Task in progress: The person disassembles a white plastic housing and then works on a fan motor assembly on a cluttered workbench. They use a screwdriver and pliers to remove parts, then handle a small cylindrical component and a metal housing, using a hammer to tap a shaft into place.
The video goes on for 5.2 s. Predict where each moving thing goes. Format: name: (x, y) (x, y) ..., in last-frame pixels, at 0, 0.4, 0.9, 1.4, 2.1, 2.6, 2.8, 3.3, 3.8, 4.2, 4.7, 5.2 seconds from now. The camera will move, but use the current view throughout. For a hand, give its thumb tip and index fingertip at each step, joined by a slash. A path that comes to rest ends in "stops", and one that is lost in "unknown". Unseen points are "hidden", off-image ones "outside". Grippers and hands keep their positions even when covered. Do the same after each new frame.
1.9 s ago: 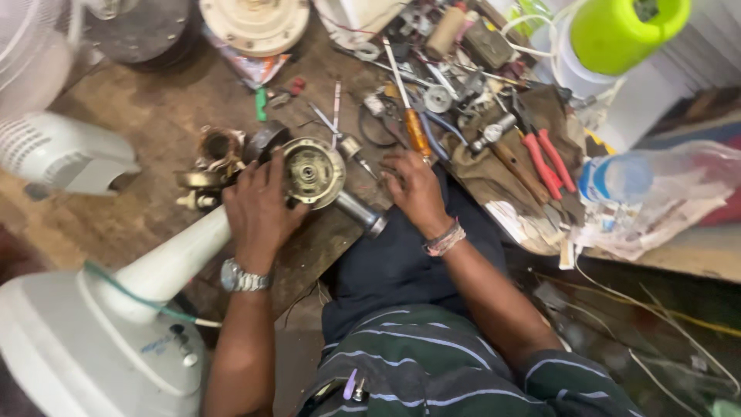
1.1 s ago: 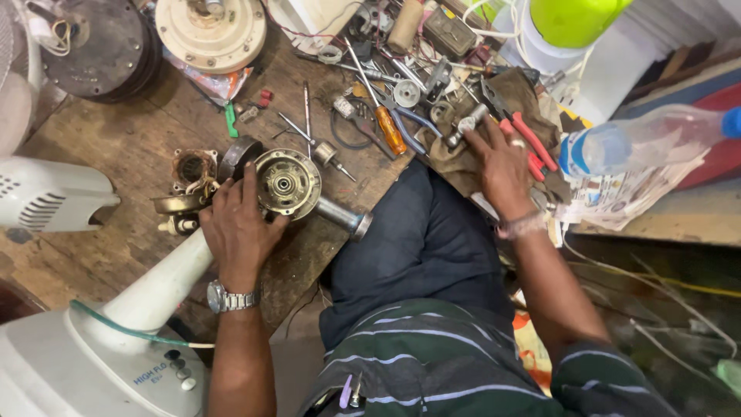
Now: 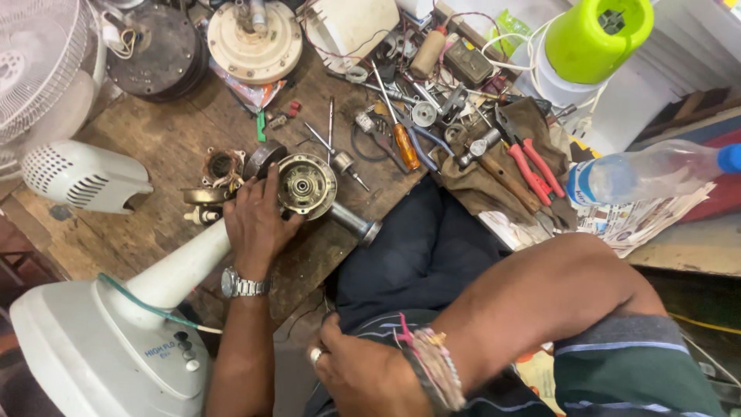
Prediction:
left hand: (299, 216)/(271, 164) (300, 216)/(271, 164) (302, 213)/(273, 161) (302, 214)/(274, 159) (315, 209)/(282, 161) (315, 210)/(282, 162) (314, 211)/(282, 162) (314, 212)/(281, 162) (314, 210)/(283, 167) stops
right hand: (368, 403)/(368, 379) (377, 396)/(370, 380) (354, 383)/(352, 367) unknown

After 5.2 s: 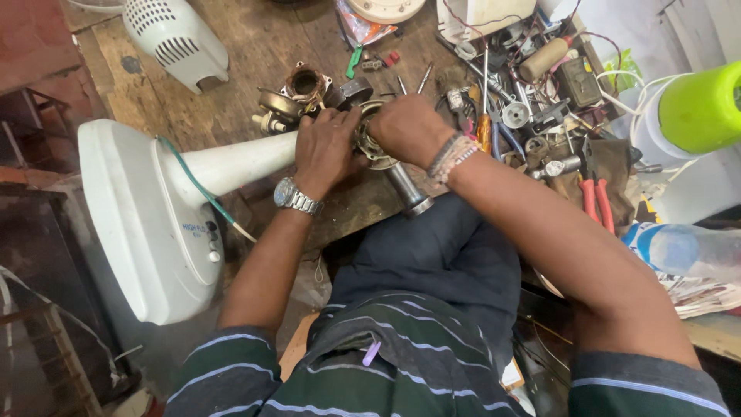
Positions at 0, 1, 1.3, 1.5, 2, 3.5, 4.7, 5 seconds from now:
right hand: (387, 130)/(392, 132) (393, 143)/(386, 141) (397, 140)/(378, 133) (400, 140)/(379, 134) (411, 131)/(410, 125) (398, 132)/(408, 132) (396, 142)/(386, 127) (403, 135)/(399, 119)

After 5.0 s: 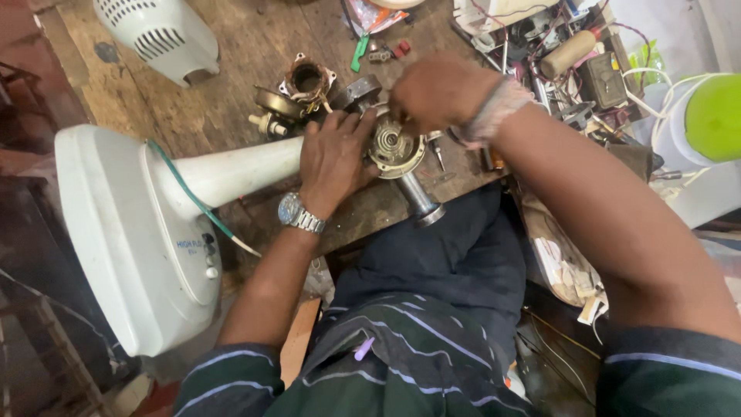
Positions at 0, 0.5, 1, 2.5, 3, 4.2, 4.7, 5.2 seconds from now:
small yellow screwdriver: (399, 123) (449, 169) (471, 138) hidden (429, 143) hidden (424, 137) (421, 124)
left hand: (376, 173)/(370, 109) (370, 167)/(367, 106) (369, 165)/(364, 104) (374, 158)/(369, 107) (372, 163)/(387, 124) (366, 147)/(371, 135) (373, 165)/(383, 125) (377, 165)/(387, 123)
right hand: (412, 136)/(407, 117) (451, 173)/(458, 155) (467, 149)/(475, 127) (410, 157)/(413, 151) (432, 152)/(436, 132) (379, 145)/(383, 146) (428, 145)/(434, 133) (419, 136)/(423, 127)

